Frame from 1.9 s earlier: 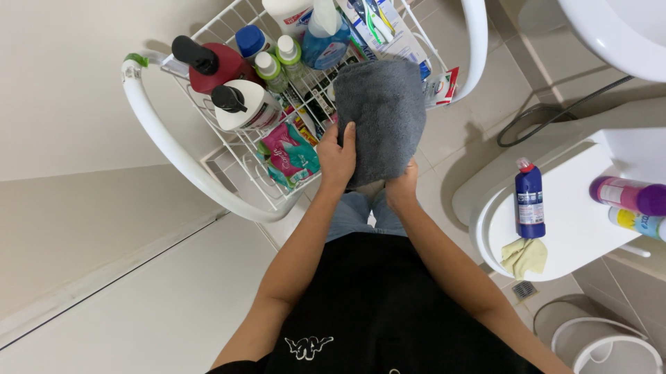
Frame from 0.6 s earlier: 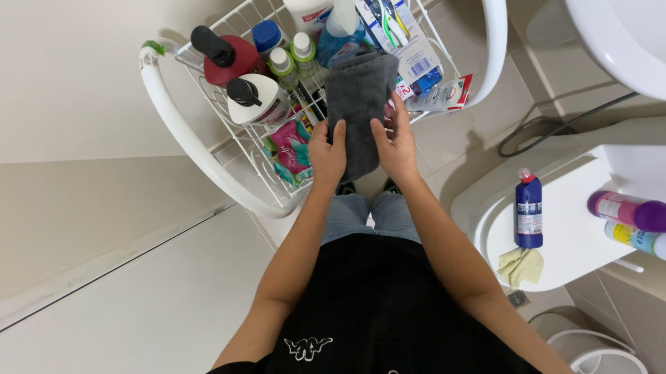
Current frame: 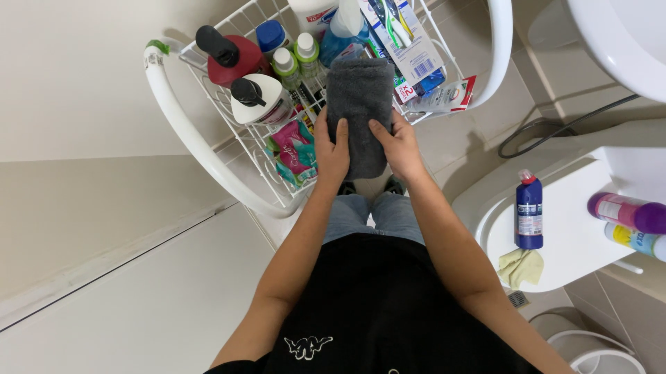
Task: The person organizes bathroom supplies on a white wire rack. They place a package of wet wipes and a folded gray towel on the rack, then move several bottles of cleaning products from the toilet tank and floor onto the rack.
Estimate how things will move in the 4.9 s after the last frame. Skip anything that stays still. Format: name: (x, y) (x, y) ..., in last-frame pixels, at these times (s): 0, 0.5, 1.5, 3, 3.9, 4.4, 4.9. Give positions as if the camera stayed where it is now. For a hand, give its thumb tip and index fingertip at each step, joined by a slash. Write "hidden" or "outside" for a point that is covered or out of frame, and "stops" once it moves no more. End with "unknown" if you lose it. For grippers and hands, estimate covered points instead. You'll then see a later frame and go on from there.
folded gray towel: (360, 116) (361, 117) (371, 124) (365, 120) (353, 114) (354, 115) (358, 114)
left hand: (340, 119)/(329, 102) (364, 129)/(332, 98) (371, 141)/(348, 120) (356, 119)/(344, 100) (339, 138)/(339, 126) (348, 145)/(347, 139) (350, 149)/(350, 140)
right hand: (370, 120)/(370, 112) (375, 116)/(370, 105) (414, 76)/(396, 83) (392, 109)/(405, 95) (368, 126)/(356, 105) (371, 138)/(366, 119) (370, 149)/(372, 131)

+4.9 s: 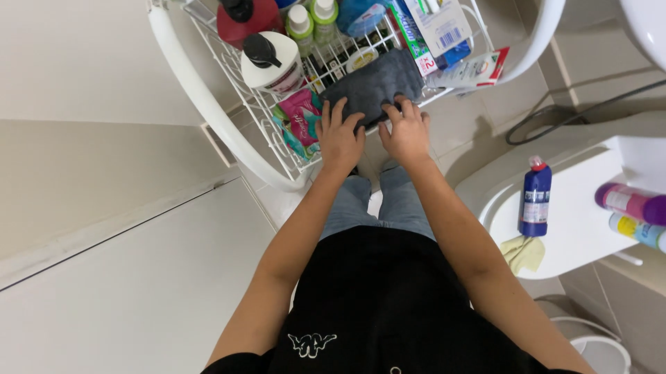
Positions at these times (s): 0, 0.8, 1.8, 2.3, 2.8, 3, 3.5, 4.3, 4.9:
dark blue cleaner bottle with red cap: (535, 198) (535, 198) (535, 198) (535, 198) (534, 199) (548, 196) (527, 211) (424, 171) (386, 123)
left hand: (361, 127)/(362, 117) (423, 203)/(427, 194) (506, 268)/(511, 256) (523, 201)/(520, 191) (520, 181)/(516, 172) (530, 179)/(524, 169) (531, 226)/(547, 206) (420, 187)/(425, 173) (377, 132)/(373, 121)
right hand: (381, 127)/(385, 108) (442, 217)/(444, 218) (544, 294)/(540, 300) (534, 210)/(556, 208) (521, 196)/(551, 188) (534, 194)/(567, 186) (498, 221)/(524, 195) (410, 185)/(426, 163) (383, 148)/(391, 137)

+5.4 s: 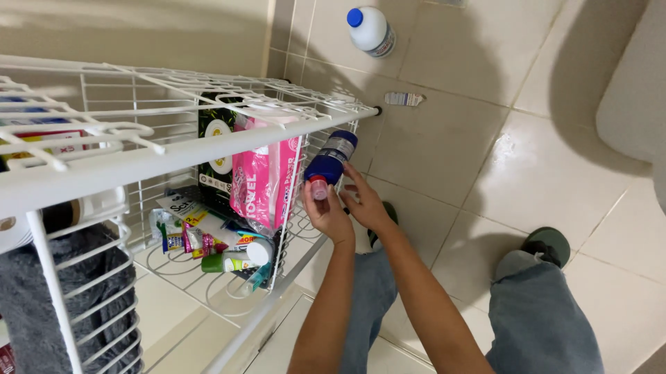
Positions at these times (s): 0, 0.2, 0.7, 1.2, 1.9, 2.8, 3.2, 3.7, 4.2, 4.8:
dark blue cleaner bottle with red cap: (330, 161) (328, 157) (329, 140) (331, 134) (329, 125) stops
left hand: (334, 184)/(310, 181) (340, 180)/(317, 175) (320, 151)/(307, 156) (322, 138)/(312, 144) (332, 156)/(306, 158) (337, 161)/(313, 159) (394, 166)/(374, 158) (403, 137)/(381, 125) (345, 52)/(322, 29) (353, 45)/(339, 16)
right hand: (342, 187)/(344, 157) (347, 191)/(338, 157) (347, 185)/(341, 160) (352, 177)/(352, 158) (360, 174)/(364, 156) (365, 171)/(370, 158) (406, 169)/(408, 151) (444, 151)/(468, 124) (412, 97)/(440, 82) (420, 94)/(441, 85)

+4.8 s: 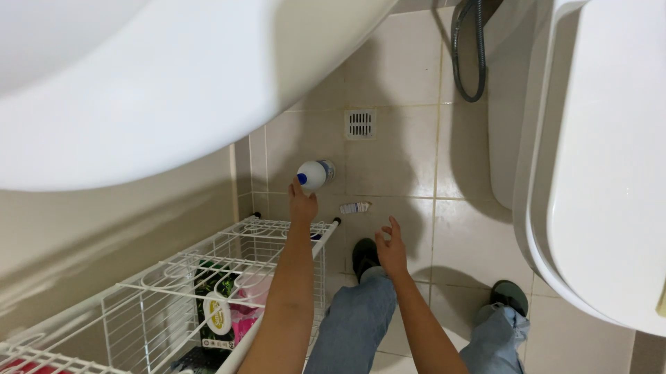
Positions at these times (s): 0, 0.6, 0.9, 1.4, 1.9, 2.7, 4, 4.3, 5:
white bottle with blue cap: (314, 173) (316, 177) (324, 179) (371, 236) (388, 320) (313, 344) (307, 304) (309, 289) (311, 286)
left hand: (312, 194)/(295, 177) (312, 185)/(298, 179) (321, 192)/(315, 185) (365, 253)/(356, 246) (382, 349)/(368, 346) (312, 373)/outside (308, 319)/(310, 326) (309, 296)/(304, 301) (306, 297)/(295, 298)
right hand: (378, 232)/(392, 217) (382, 227)/(392, 217) (383, 227)/(388, 220) (383, 257)/(388, 246) (413, 351)/(412, 330) outside/(370, 368) (375, 373)/(378, 358) stops

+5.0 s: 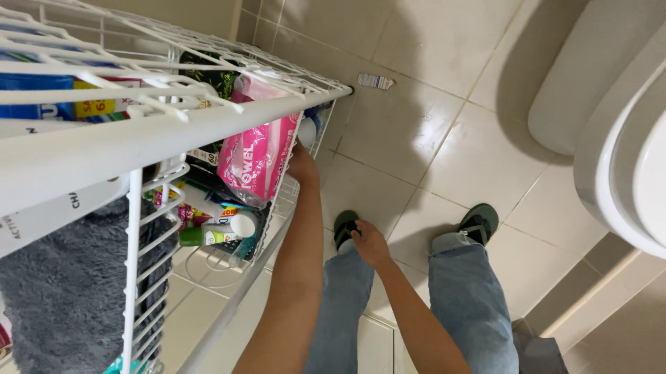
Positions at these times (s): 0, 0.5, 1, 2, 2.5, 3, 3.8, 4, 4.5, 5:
purple bottle with red cap: outside outside outside outside outside outside outside outside (462, 233) (373, 239)
left hand: (296, 141)/(283, 139) (287, 141)/(288, 139) (327, 171)/(299, 170) outside outside unknown
right hand: (353, 231)/(357, 221) (354, 230)/(359, 221) (364, 220)/(368, 208) outside outside unknown

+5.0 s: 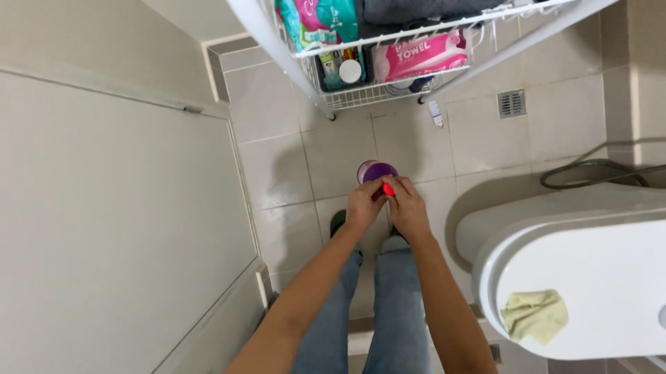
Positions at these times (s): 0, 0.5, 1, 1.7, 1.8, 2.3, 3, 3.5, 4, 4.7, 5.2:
white bottle with blue cap: (399, 88) (399, 88) (399, 88) (382, 94) (381, 96) (387, 96) (400, 96) stops
purple bottle with red cap: (378, 177) (364, 122) (354, 104) (355, 98) (354, 99) (351, 102) (351, 102) (351, 102) (350, 104) (371, 101) (376, 100)
left hand: (386, 196)/(389, 176) (368, 146)/(367, 132) (359, 114)/(354, 103) (357, 101)/(345, 92) (359, 103)/(345, 92) (382, 110)/(370, 91) (405, 105)/(395, 85) (380, 112)/(379, 103) (362, 107)/(342, 92) (377, 104)/(365, 90) (391, 147)/(378, 125)
right hand: (387, 192)/(383, 177) (371, 151)/(363, 141) (395, 94)/(406, 79) (382, 91)/(389, 84) (383, 94)/(389, 83) (382, 93)/(385, 93) (410, 84)/(406, 85) (387, 109)/(392, 103) (354, 94)/(359, 82) (374, 93)/(382, 85) (391, 147)/(398, 136)

